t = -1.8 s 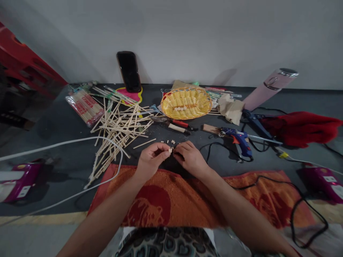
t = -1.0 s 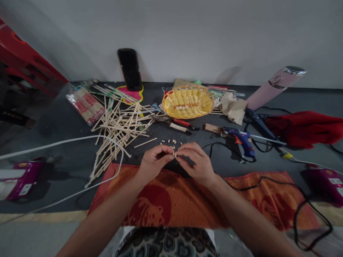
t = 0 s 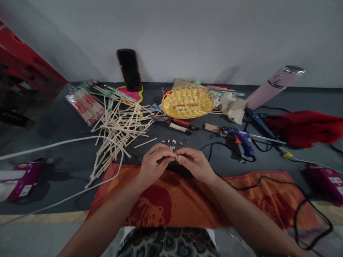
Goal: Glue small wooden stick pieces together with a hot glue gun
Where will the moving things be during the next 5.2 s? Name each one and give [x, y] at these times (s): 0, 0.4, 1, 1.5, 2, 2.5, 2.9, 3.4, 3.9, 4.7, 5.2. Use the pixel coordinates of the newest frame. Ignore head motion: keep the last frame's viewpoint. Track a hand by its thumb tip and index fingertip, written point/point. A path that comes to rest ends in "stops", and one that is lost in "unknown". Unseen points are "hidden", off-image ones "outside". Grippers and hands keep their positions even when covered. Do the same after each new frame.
left hand: [173, 158]/[176, 156] [174, 158]/[178, 155] [173, 158]/[175, 154] [172, 158]/[175, 154] [172, 159]/[176, 156] [172, 160]/[178, 155] [171, 154]/[170, 144] [174, 157]/[172, 145] stops

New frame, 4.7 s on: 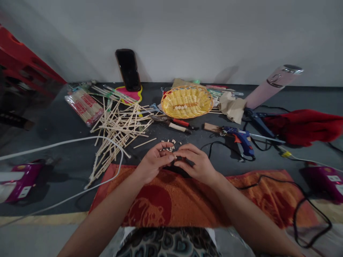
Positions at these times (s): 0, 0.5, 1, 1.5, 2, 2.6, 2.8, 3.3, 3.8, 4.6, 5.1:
left hand: [174, 157]/[173, 146] [174, 156]/[172, 146] [174, 156]/[171, 143] [174, 158]/[171, 144] [172, 156]/[170, 144] [174, 158]/[172, 145] [175, 159]/[172, 145] [174, 157]/[172, 145] [173, 156]/[168, 140] stops
right hand: [177, 162]/[173, 155] [179, 159]/[173, 155] [179, 158]/[174, 155] [178, 160]/[171, 156] [178, 161]/[172, 153] [177, 161]/[172, 158] [177, 161]/[172, 159] [177, 161]/[172, 155] [177, 160]/[177, 155] [177, 156]/[174, 155] [177, 155]/[174, 155]

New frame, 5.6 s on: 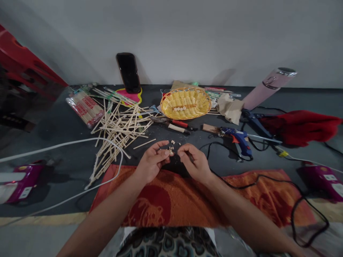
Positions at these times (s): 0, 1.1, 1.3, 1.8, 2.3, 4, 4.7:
blue hot glue gun: [241, 138] [241, 138] [241, 138] [241, 138] [241, 138] [257, 128] [195, 148]
small glued wooden stick cluster: [171, 153] [167, 150] [172, 156] [173, 157] [173, 157] [164, 147] [163, 145]
left hand: [169, 152]/[168, 143] [166, 149]/[164, 141] [170, 154]/[170, 144] [173, 157]/[170, 144] [173, 157]/[169, 142] [161, 147]/[161, 139] [161, 146]/[160, 140]
right hand: [181, 153]/[179, 155] [186, 148]/[183, 148] [178, 159]/[174, 149] [176, 160]/[171, 155] [176, 160]/[171, 154] [247, 136]/[244, 132] [196, 158]/[189, 160]

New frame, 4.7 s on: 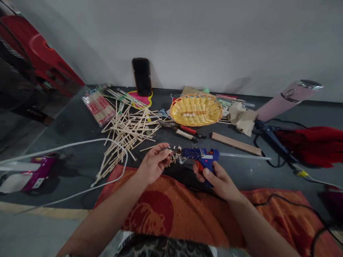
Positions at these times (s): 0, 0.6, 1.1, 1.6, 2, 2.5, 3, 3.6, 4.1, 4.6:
blue hot glue gun: [205, 159] [203, 160] [203, 161] [205, 160] [232, 149] [250, 147] [254, 151] stops
small glued wooden stick cluster: [170, 151] [170, 153] [170, 153] [172, 155] [171, 154] [170, 151] [168, 150] [173, 155] [177, 160] [177, 161]
left hand: [169, 152]/[168, 146] [169, 152]/[168, 146] [170, 152]/[168, 145] [171, 153]/[169, 145] [169, 152]/[168, 144] [166, 151]/[166, 143] [165, 149]/[164, 142] [171, 154]/[170, 145] [176, 159]/[174, 149] [176, 159]/[174, 149]
right hand: [204, 169]/[196, 169] [202, 170]/[198, 174] [202, 170]/[199, 175] [203, 169]/[197, 170] [236, 150]/[225, 154] [248, 149]/[253, 154] [181, 159]/[172, 157] [187, 160]/[183, 158] [183, 162]/[180, 163] [184, 163]/[181, 163]

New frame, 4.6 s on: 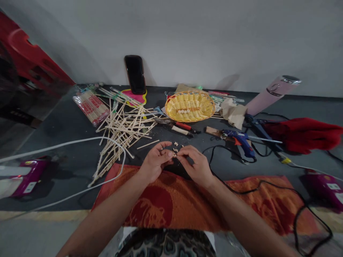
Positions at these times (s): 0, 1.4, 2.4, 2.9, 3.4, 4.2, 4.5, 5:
small glued wooden stick cluster: [174, 155] [175, 157] [175, 162] stops
left hand: [173, 153]/[170, 144] [175, 156]/[172, 145] [175, 158]/[174, 145] [175, 158]/[174, 145] [175, 159]/[174, 145] [176, 164]/[176, 146] [176, 164]/[176, 145] [175, 160]/[176, 145]
right hand: [180, 156]/[178, 157] [181, 158]/[179, 159] [176, 168]/[172, 156] [178, 163]/[175, 159] [179, 166]/[175, 159] stops

